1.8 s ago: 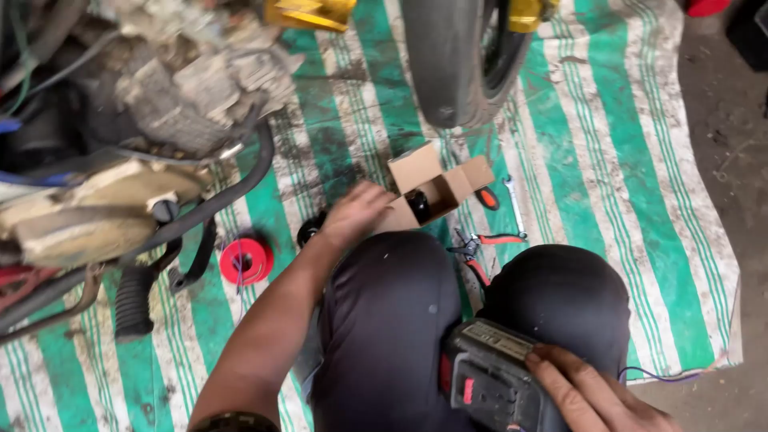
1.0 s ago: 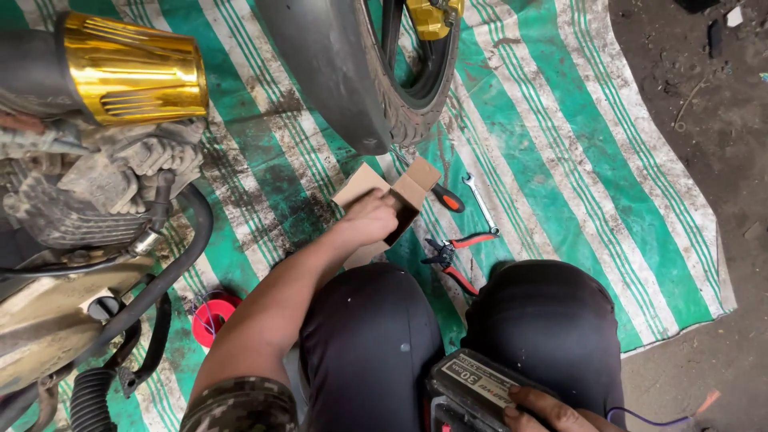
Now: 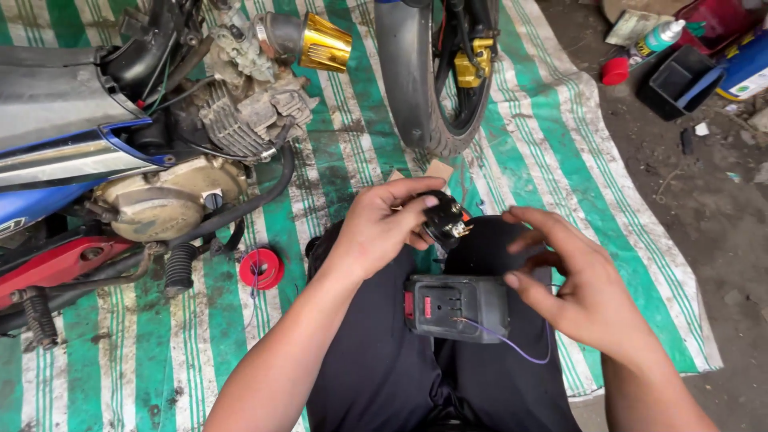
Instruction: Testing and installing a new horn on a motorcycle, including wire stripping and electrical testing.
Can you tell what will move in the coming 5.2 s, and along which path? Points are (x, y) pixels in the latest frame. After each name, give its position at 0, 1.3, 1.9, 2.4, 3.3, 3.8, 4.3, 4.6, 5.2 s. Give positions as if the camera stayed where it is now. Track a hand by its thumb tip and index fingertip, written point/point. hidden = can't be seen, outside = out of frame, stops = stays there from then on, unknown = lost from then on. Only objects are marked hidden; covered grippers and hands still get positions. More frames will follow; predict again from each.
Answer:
round black horn with bracket: (442, 218) (459, 274) (459, 278) (458, 279) (460, 277) (453, 281) (451, 285) (450, 281) (451, 279)
short purple wire: (534, 358) (534, 358) (534, 358) (534, 358) (534, 358) (534, 358) (544, 371) (543, 366) (550, 339)
left hand: (429, 205)/(441, 187) (452, 269)/(458, 245) (454, 271)/(460, 247) (451, 270)/(453, 246) (460, 280)/(455, 238) (440, 310)/(447, 250) (437, 314)/(454, 255) (436, 309)/(453, 253) (445, 362)/(441, 241)
right hand: (515, 283)/(510, 217) (476, 277)/(470, 246) (474, 298)/(465, 243) (475, 310)/(456, 249) (477, 309)/(464, 252) (527, 314)/(513, 230) (526, 362)/(488, 281) (520, 354)/(486, 284) (527, 410)/(506, 325)

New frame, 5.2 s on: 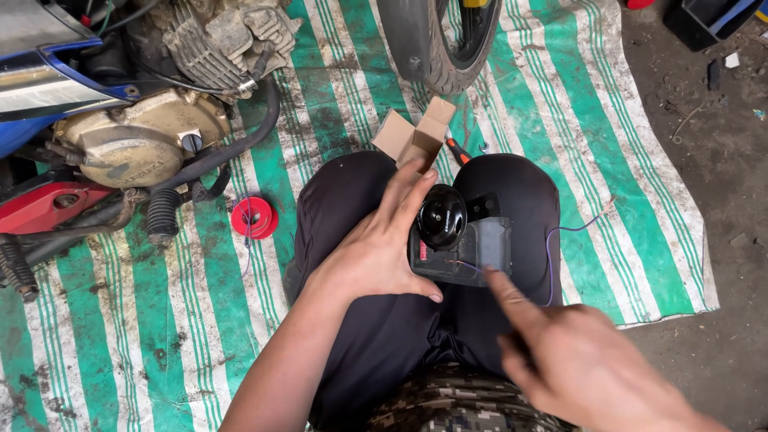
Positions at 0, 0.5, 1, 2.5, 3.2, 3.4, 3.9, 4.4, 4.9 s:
round black horn with bracket: (442, 216) (440, 203) (442, 198) stops
short purple wire: (551, 270) (551, 270) (549, 290) (544, 298) (545, 303) (551, 300) (548, 302) stops
left hand: (433, 302)/(433, 173) (439, 282)/(420, 170) (446, 283)/(418, 180) (449, 283)/(412, 184) (447, 281)/(413, 182) (448, 281)/(413, 182) (447, 282)/(416, 183) stops
right hand: (515, 348)/(499, 265) (577, 268)/(593, 269) (578, 216)/(567, 205) (563, 231)/(549, 224) (552, 237)/(537, 229) (542, 239)/(531, 218) (533, 242)/(520, 230) (518, 245)/(507, 233) (515, 246)/(505, 234)

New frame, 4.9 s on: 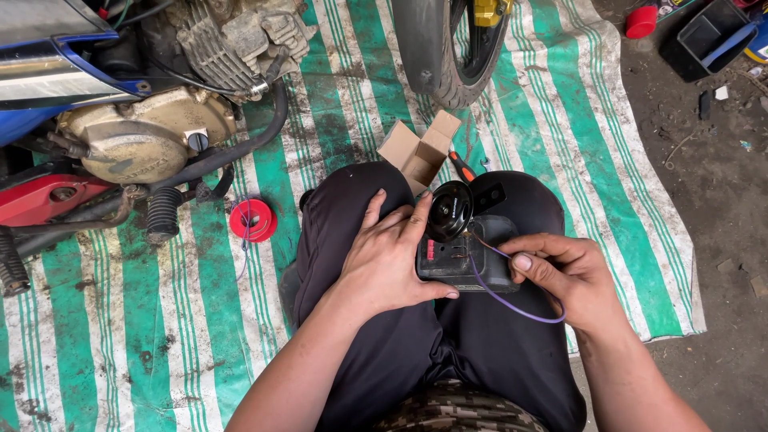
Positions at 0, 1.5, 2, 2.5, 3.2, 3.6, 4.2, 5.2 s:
round black horn with bracket: (450, 210) (449, 212) (452, 228) (450, 228) (452, 227) (451, 228) (446, 237) (269, 206)
black power tool battery: (468, 256) (467, 256) (469, 265) (469, 267) (467, 267) (466, 266) (475, 268) (467, 277)
short purple wire: (552, 320) (551, 312) (577, 333) (537, 355) (534, 359) (580, 334) (545, 331) (533, 334)
left hand: (446, 296)/(426, 192) (450, 296)/(423, 193) (449, 303)/(425, 193) (447, 305)/(421, 202) (450, 302)/(426, 234) (447, 309)/(421, 203) (448, 265)/(462, 197) (292, 209)/(258, 191)
right hand: (517, 262)/(507, 250) (520, 258)/(506, 248) (563, 262)/(552, 246) (520, 278)/(508, 266) (515, 285)/(503, 273) (597, 261)/(602, 253) (615, 317)/(636, 312) (510, 327)/(508, 245)

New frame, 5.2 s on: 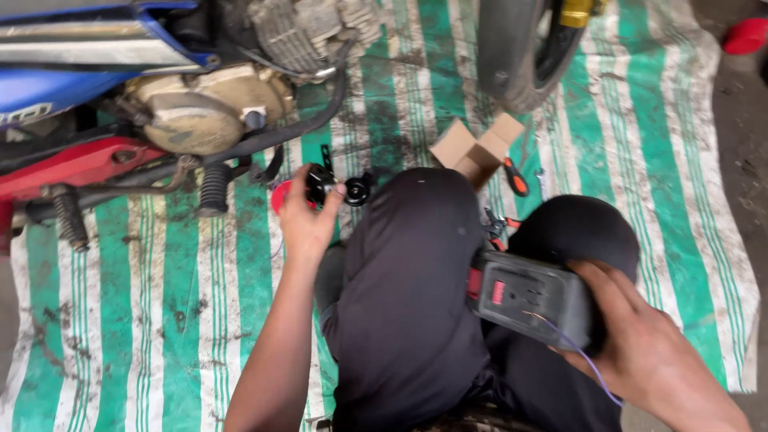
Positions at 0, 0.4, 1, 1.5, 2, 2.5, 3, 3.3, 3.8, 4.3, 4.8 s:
round black horn with bracket: (317, 184) (340, 218) (368, 158) (444, 121) (463, 142) (475, 139) (485, 142) (477, 137) (498, 120) (494, 127) (494, 129)
black power tool battery: (530, 300) (578, 311) (561, 296) (696, 216) (600, 223) (603, 231) stops
short purple wire: (594, 372) (604, 346) (609, 348) (723, 266) (601, 259) (597, 272) stops
left hand: (340, 190)/(307, 167) (354, 227)/(327, 205) (385, 179)/(365, 136) (430, 159)/(464, 92) (463, 170)/(473, 118) (477, 164)/(481, 121) (475, 140)/(489, 133) (470, 117)/(493, 130) (485, 95)/(520, 118) (484, 100)/(516, 119) (482, 104)/(516, 120)
right hand: (561, 354)/(575, 266) (637, 311)/(626, 291) (597, 366)/(625, 272) (680, 266)/(761, 227) (590, 247)/(628, 232) (628, 268)/(646, 254) (526, 136)/(514, 112) (507, 116)/(501, 109) (530, 94)/(523, 92) (525, 99)/(519, 95) (522, 100)/(516, 96)

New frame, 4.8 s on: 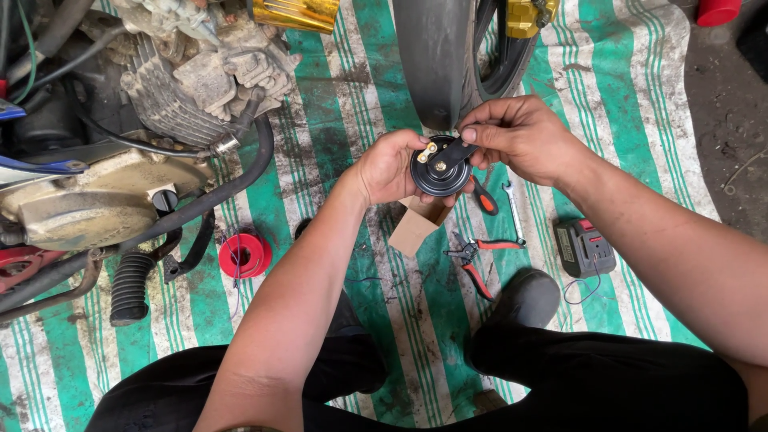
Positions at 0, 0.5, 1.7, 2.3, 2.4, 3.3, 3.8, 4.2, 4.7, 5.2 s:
round black horn with bracket: (440, 167) (442, 167) (441, 165) (435, 174) (431, 178) (426, 186) hidden hidden hidden hidden
round black horn with bracket: (302, 228) (302, 228) (302, 228) (316, 234) (315, 232) (371, 212) (415, 180) (426, 193) (437, 193) (452, 188)
small open cardboard box: (422, 216) (422, 216) (422, 216) (422, 216) (422, 216) (422, 216) (422, 216) (425, 191) (434, 188) (433, 190)
left hand: (424, 140)/(466, 153) (425, 141)/(467, 155) (432, 141)/(462, 159) (315, 241)/(293, 210) (311, 245)/(296, 217) (369, 215)/(377, 204) (418, 182)/(423, 163) (407, 171)/(406, 162) (400, 176)/(404, 167) (428, 162)/(432, 142)
right hand: (467, 134)/(462, 127) (467, 136)/(464, 129) (469, 137)/(468, 130) (455, 169)/(443, 165) (447, 175)/(434, 170) (430, 172)/(426, 173) (422, 159)/(430, 161) (436, 181)/(434, 185) (455, 189)/(450, 196) (467, 167)/(472, 171)

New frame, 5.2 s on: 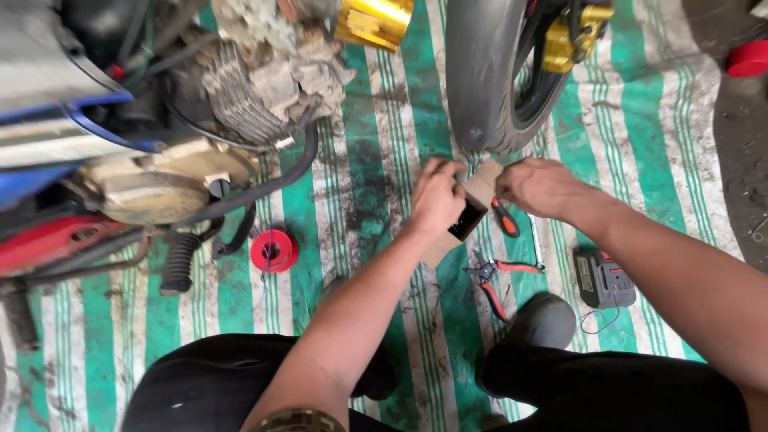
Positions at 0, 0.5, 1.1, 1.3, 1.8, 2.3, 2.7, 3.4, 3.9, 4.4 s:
small open cardboard box: (463, 214) (490, 206) stops
left hand: (460, 187)/(466, 169) (424, 206)/(436, 190) (428, 232)/(432, 203) (433, 230)/(437, 199) (427, 233)/(430, 202) (445, 242)/(455, 200) (425, 220)/(428, 178) (439, 165)/(425, 139) (443, 127)/(436, 106) (431, 128)/(424, 108)
right hand: (499, 196)/(503, 199) outside (617, 302)/(615, 285) (618, 295)/(624, 280) (633, 333)/(632, 331) (744, 246)/(751, 236) (653, 141)/(647, 111) (506, 205)/(488, 176) (497, 169)/(475, 142) (501, 172)/(485, 133)

